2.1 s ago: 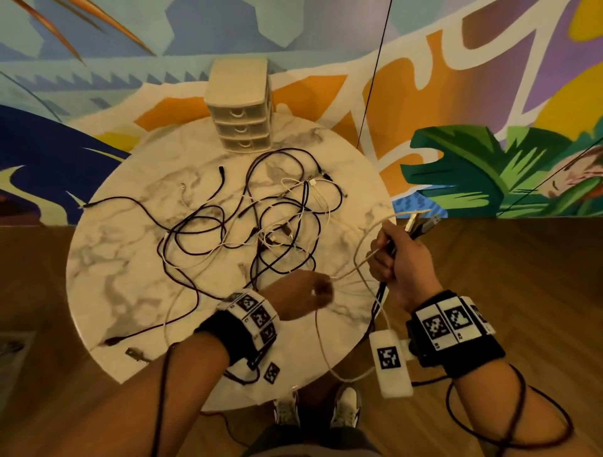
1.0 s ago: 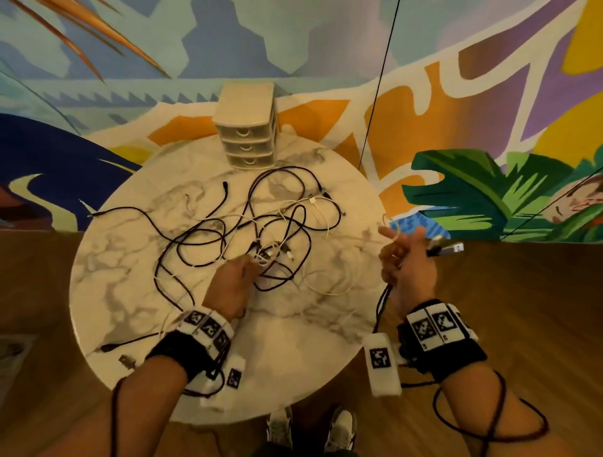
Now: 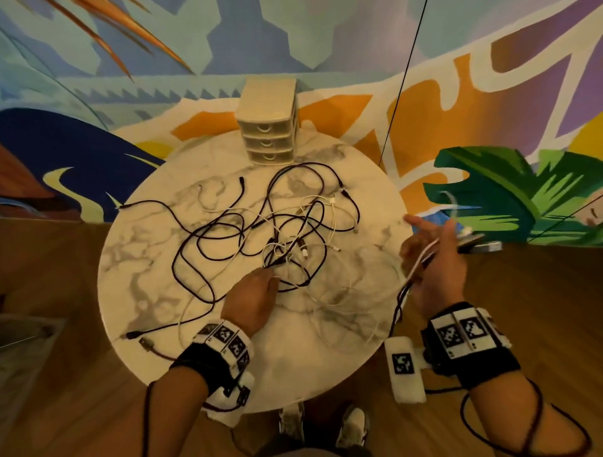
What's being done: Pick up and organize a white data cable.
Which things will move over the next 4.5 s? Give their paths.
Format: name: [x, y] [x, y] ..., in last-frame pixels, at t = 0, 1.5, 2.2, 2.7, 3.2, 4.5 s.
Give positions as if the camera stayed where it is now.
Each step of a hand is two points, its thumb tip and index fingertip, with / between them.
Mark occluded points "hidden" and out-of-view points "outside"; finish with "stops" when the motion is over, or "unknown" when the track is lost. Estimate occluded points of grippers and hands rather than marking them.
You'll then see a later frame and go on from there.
bundle of black and white cables: [435, 253] [495, 287] [527, 300] outside outside outside
left hand: [276, 276]/[277, 280] [307, 269]/[303, 270] [298, 329]/[281, 293] [503, 244]/[502, 262] [446, 306]/[432, 294] outside
right hand: [449, 220]/[402, 221] [481, 261]/[451, 274] [514, 273]/[491, 290] [599, 314]/[553, 320] outside [563, 347]/[577, 376]

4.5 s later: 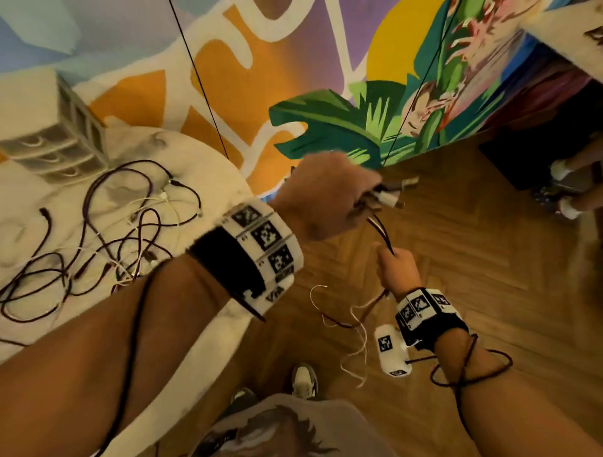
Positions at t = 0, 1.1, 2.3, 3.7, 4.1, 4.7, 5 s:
bundle of black and white cables: [373, 217] [359, 205] [336, 199] [319, 249] [309, 244] [303, 310] [301, 316]
left hand: [382, 192]/[363, 199] [372, 204]/[365, 206] [363, 188]/[351, 205] [309, 230]/[309, 230] [315, 238]/[308, 224] [328, 236]/[309, 237] [313, 228]/[300, 232]
right hand: [373, 246]/[383, 263] [334, 236]/[335, 211] [314, 238]/[310, 256] [301, 249]/[292, 258] [291, 246]/[283, 256] [290, 245]/[307, 234] [279, 246]/[281, 253]

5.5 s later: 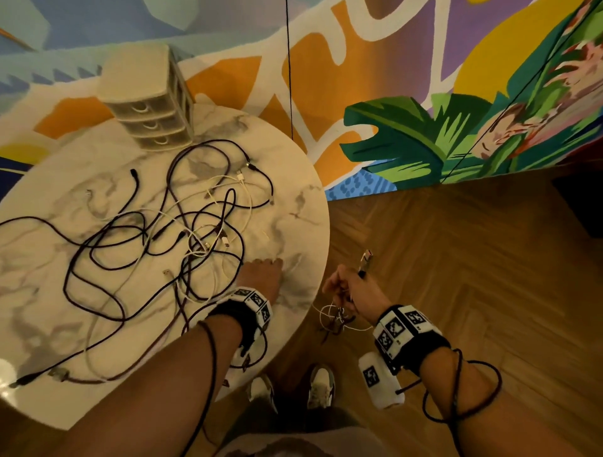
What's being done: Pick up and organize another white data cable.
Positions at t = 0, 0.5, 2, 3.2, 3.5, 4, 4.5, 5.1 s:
bundle of black and white cables: [356, 279] [304, 260] [306, 239] [298, 236] [316, 214] [315, 227] [370, 209] [380, 226]
white data cable: [207, 240] [256, 289] [260, 267] [218, 241] [236, 248] [235, 220] [257, 218] [260, 218]
tangle of black cables: [165, 240] [165, 240] [165, 240] [144, 232] [137, 234] [120, 236] [141, 241] [141, 250]
left hand: [277, 281]/[276, 268] [258, 293]/[258, 292] [263, 293]/[268, 280] [149, 234]/[157, 226] [151, 244]/[152, 236] [205, 218]/[207, 220] [164, 256]/[162, 263] [86, 244]/[81, 258]
right hand: [341, 264]/[327, 282] [282, 252]/[268, 277] [272, 223]/[255, 245] [273, 221]/[260, 257] [290, 200]/[274, 239] [288, 211]/[273, 253] [346, 188]/[343, 195] [360, 203]/[351, 215]

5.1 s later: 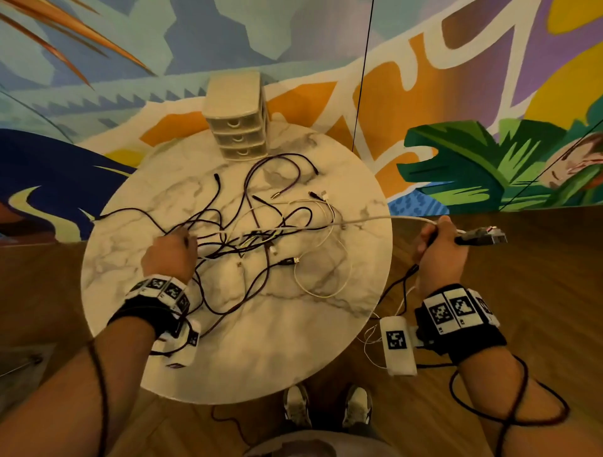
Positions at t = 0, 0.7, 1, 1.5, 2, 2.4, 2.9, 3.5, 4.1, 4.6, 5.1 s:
bundle of black and white cables: [462, 239] [456, 243] [469, 247] [520, 278] [575, 285] outside [588, 234] [536, 266] [561, 224] [533, 141] [521, 187]
white data cable: [347, 222] [347, 229] [363, 214] [400, 277] [455, 323] [452, 325] [533, 319] [534, 281] [566, 220] [537, 139] [524, 187]
tangle of black cables: [226, 243] [249, 243] stops
left hand: [193, 232]/[186, 243] [263, 200]/[255, 231] [300, 248]/[302, 278] [390, 335]/[373, 323] [501, 292]/[497, 273] [429, 328]/[420, 317] [594, 239]/[593, 262] [583, 253]/[535, 259] [600, 223]/[576, 230] outside/[569, 147] [595, 187]/[561, 188]
right hand: [442, 217]/[432, 227] [436, 221]/[425, 231] [448, 223]/[433, 240] [483, 256]/[477, 284] [531, 261]/[528, 300] [600, 247]/[568, 289] [559, 252]/[513, 261] [493, 299]/[510, 319] [504, 263]/[521, 283] [490, 305]/[481, 316] [487, 310]/[498, 301]

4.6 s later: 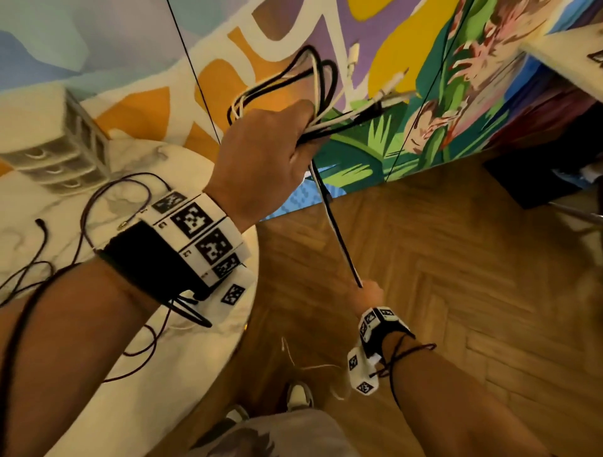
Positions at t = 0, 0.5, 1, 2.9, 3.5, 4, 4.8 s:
bundle of black and white cables: [316, 127] [326, 171] [317, 202] [281, 329] [256, 303] [222, 309] [216, 317]
white data cable: [318, 124] [329, 171] [319, 197] hidden hidden hidden hidden
white data cable: [142, 269] [142, 269] [142, 269] [142, 269] [142, 269] [125, 312] [147, 302]
left hand: [327, 128]/[301, 134] [336, 169]/[320, 173] [327, 209]/[317, 219] [303, 257]/[300, 250] [216, 338]/[208, 332] [199, 385]/[199, 374] [189, 308]/[188, 312]
right hand: [351, 282]/[347, 294] [349, 288]/[359, 275] [296, 238]/[297, 251] [273, 283]/[265, 270] [233, 288]/[218, 324] [205, 309]/[195, 333] [199, 318]/[196, 342]

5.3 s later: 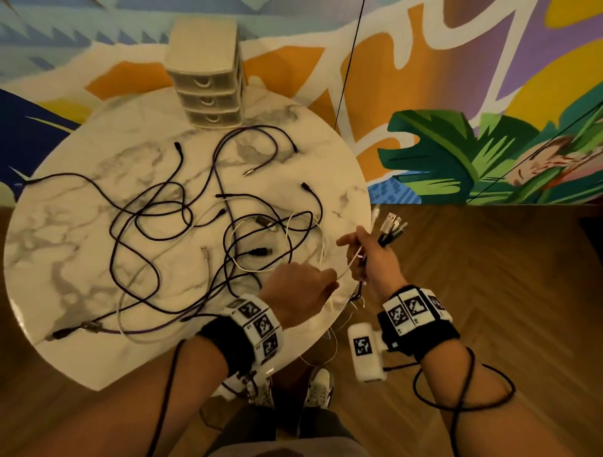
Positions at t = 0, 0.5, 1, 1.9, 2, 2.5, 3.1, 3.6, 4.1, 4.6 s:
bundle of black and white cables: [384, 241] [368, 257] [397, 253] [411, 257] [414, 251] [478, 244] [390, 232] [480, 220] [493, 229] [455, 238]
white data cable: [347, 269] [364, 248] [388, 252] [395, 285] [388, 281] [351, 167] [361, 261] [344, 221] [350, 186] [348, 192]
tangle of black cables: [205, 231] [205, 231] [205, 231] [205, 231] [205, 231] [205, 229] [193, 237] [205, 225] [218, 239] [244, 247]
left hand: [339, 281]/[328, 279] [347, 232]/[351, 233] [376, 248]/[370, 229] [368, 228]/[359, 214] [370, 241]/[364, 238] [268, 157]/[270, 181] [332, 244]/[322, 256] [257, 216]/[253, 222] [230, 137]/[231, 142] [277, 93]/[281, 126]
right hand: [360, 225]/[340, 244] [340, 246]/[340, 269] [368, 230]/[358, 259] [379, 222]/[342, 246] [382, 222]/[348, 219] [470, 205]/[425, 190] [361, 203]/[328, 217] [466, 174]/[404, 191] [496, 182]/[441, 200] [456, 196]/[390, 199]

